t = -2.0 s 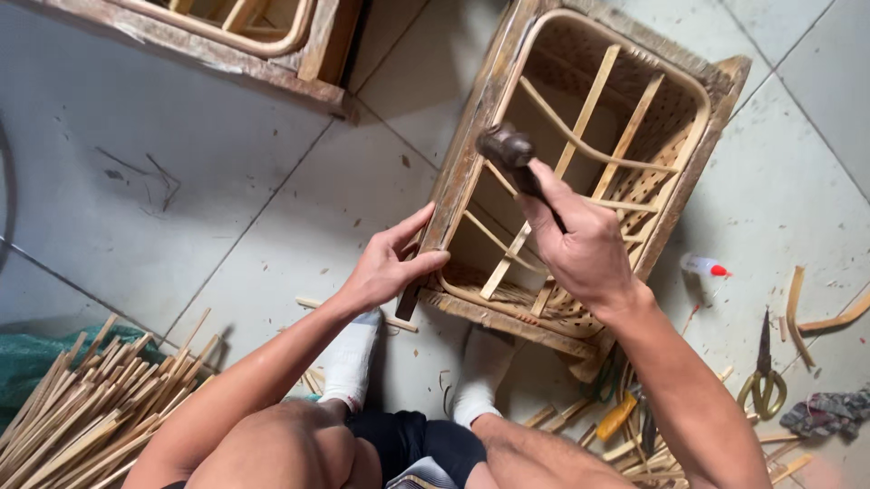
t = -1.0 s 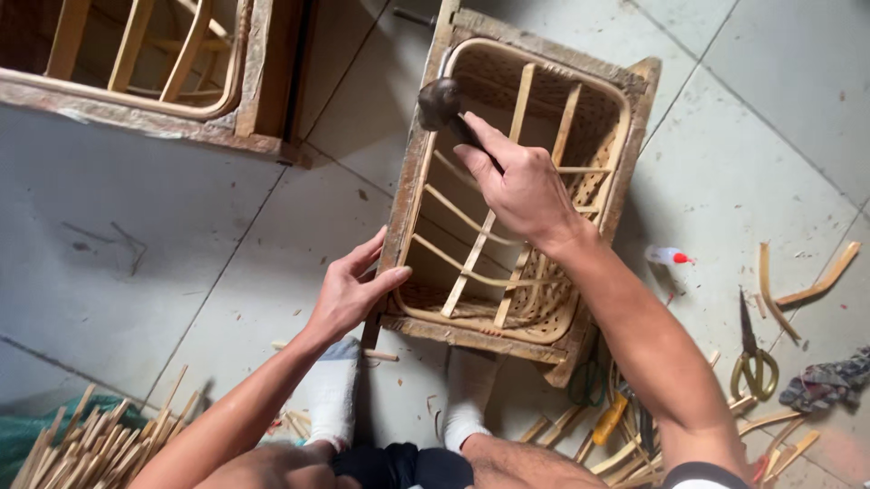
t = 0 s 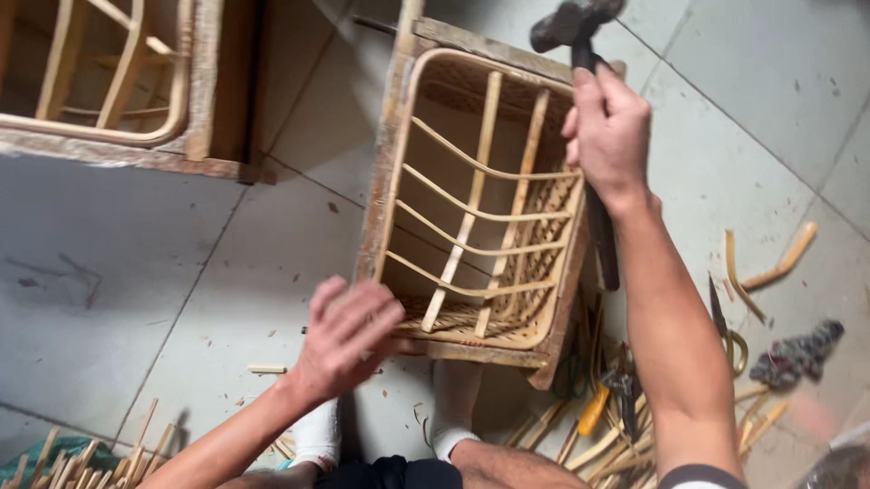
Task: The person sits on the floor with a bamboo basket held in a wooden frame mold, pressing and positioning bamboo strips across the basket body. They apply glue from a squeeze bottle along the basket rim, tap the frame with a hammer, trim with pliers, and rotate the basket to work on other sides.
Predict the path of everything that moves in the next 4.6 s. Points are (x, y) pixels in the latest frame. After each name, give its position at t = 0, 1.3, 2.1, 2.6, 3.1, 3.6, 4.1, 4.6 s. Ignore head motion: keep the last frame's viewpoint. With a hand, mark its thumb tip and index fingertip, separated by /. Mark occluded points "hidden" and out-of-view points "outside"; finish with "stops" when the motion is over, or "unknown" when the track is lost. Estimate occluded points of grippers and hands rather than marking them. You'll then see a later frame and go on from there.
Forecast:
dark hammer: (586, 75) (602, 101) (606, 326) (589, 378) (502, 390) (400, 358) (464, 388) (502, 407)
left hand: (406, 339)/(396, 297) (393, 358)/(400, 320) (382, 359)/(423, 336) (376, 360)/(427, 338) (373, 299)/(354, 246) (351, 277)/(355, 244) (375, 260)/(360, 220) (364, 236)/(357, 214)
right hand: (576, 67)/(561, 86) (589, 99)/(573, 89) (579, 340)/(580, 317) (566, 393)/(573, 370) (501, 403)/(496, 362) (425, 365)/(416, 328) (473, 449)/(476, 423) (484, 437)/(494, 420)

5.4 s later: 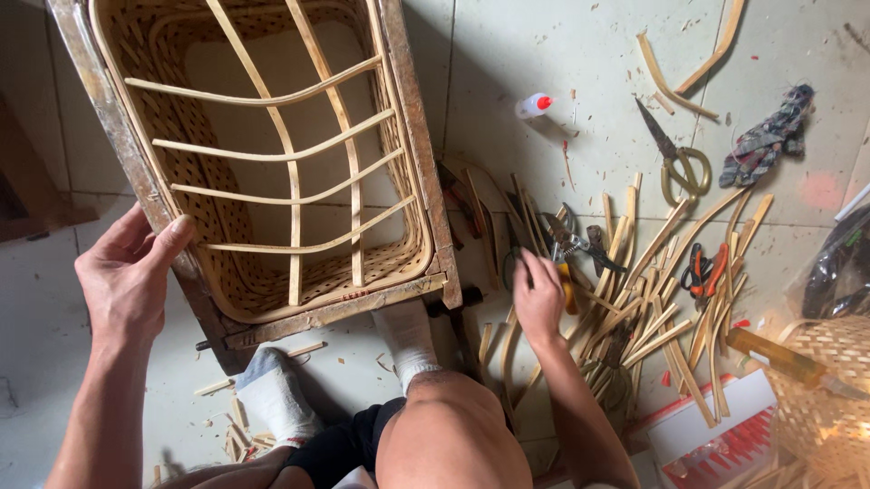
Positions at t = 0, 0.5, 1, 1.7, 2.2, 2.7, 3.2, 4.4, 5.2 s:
red and black handled pliers: (465, 201) (505, 191) (552, 180) (328, 171) (292, 161) (289, 160) (326, 235) outside (195, 32)
left hand: (184, 227)/(159, 192) (197, 226)/(174, 182) (226, 236)/(197, 186) (230, 192)/(194, 149) (239, 188)/(194, 148) (229, 202)/(202, 158) (273, 262)/(236, 224) outside (191, 57)/outside
right hand: (518, 260)/(523, 244) (458, 204)/(464, 183) (543, 206)/(547, 203) (371, 212)/(339, 189) (323, 195)/(334, 177) (329, 190)/(333, 172) (362, 260)/(363, 239) (323, 36)/(303, 47) (230, 73)/(238, 86)

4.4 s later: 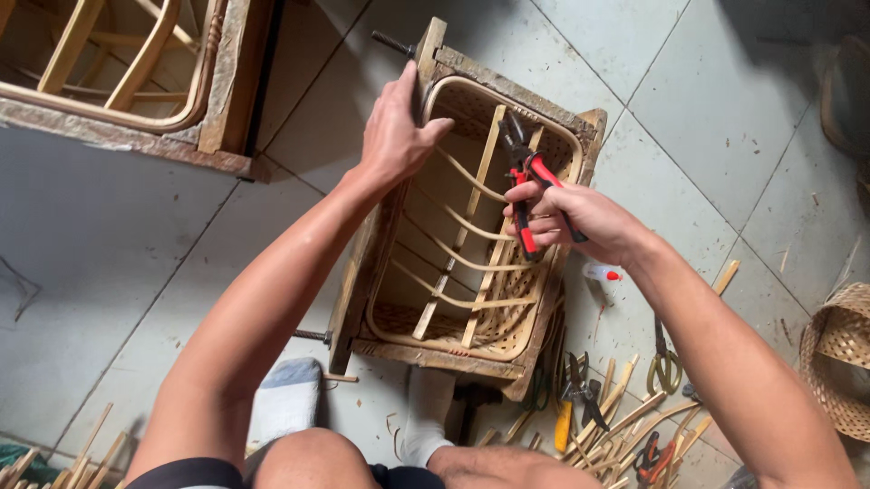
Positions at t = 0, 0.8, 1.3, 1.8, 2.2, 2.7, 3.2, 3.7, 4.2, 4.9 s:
red and black handled pliers: (525, 166) (462, 157) (468, 154) (495, 164) (501, 167) (565, 206) (530, 187) (563, 211) (549, 221) (549, 221)
long bamboo strip: (495, 258) (495, 258) (495, 258) (495, 258) (495, 258) (495, 258) (495, 258) (495, 258) (512, 264) (502, 305)
left hand: (454, 116)/(409, 46) (417, 150)/(378, 84) (423, 150)/(387, 83) (449, 96)/(455, 85) (450, 98)/(457, 88) (495, 135)/(487, 125) (491, 146)/(496, 111) (469, 128)/(506, 119) (472, 141)/(510, 121) (484, 155)/(521, 140)
right hand: (539, 206)/(506, 195) (468, 190)/(448, 190) (482, 190)/(468, 198) (503, 202)/(481, 198) (507, 205)/(491, 209) (574, 239)/(548, 231) (536, 217)/(528, 229) (555, 216)/(562, 232) (504, 160)/(518, 138) (498, 145)/(494, 128)

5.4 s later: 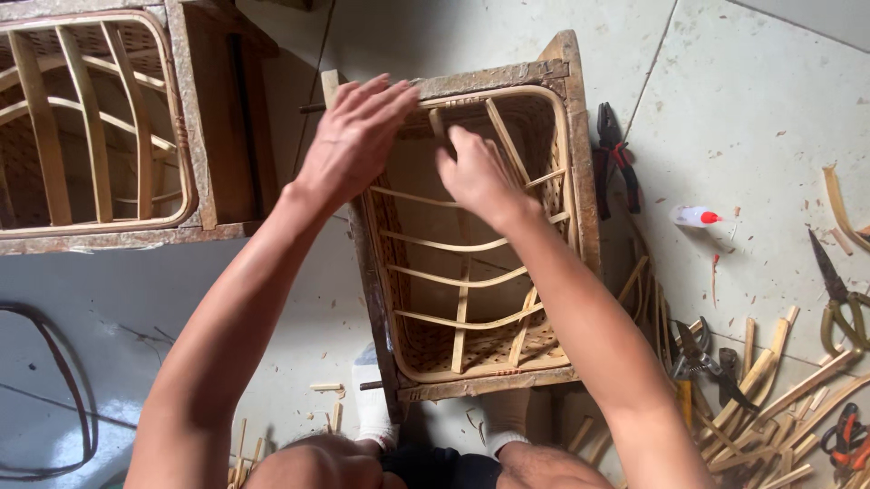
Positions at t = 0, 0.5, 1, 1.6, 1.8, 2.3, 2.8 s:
bamboo basket in wooden frame mold: (470, 234) (470, 234) (472, 237) (479, 225) (496, 221) (478, 223) (460, 259)
long bamboo strip: (466, 253) (484, 250) (515, 250) stops
left hand: (394, 115)/(427, 71) (421, 125)/(458, 87) (412, 116)/(413, 59) (419, 123)/(370, 98) (399, 133)/(354, 124) (338, 195)/(296, 209) (321, 313)/(299, 320)
right hand: (429, 129)/(432, 135) (428, 93)/(423, 109) (590, 347)/(639, 299) (635, 340)/(652, 303) (664, 299)/(687, 271) (666, 223)/(680, 199) (668, 196)/(700, 157)

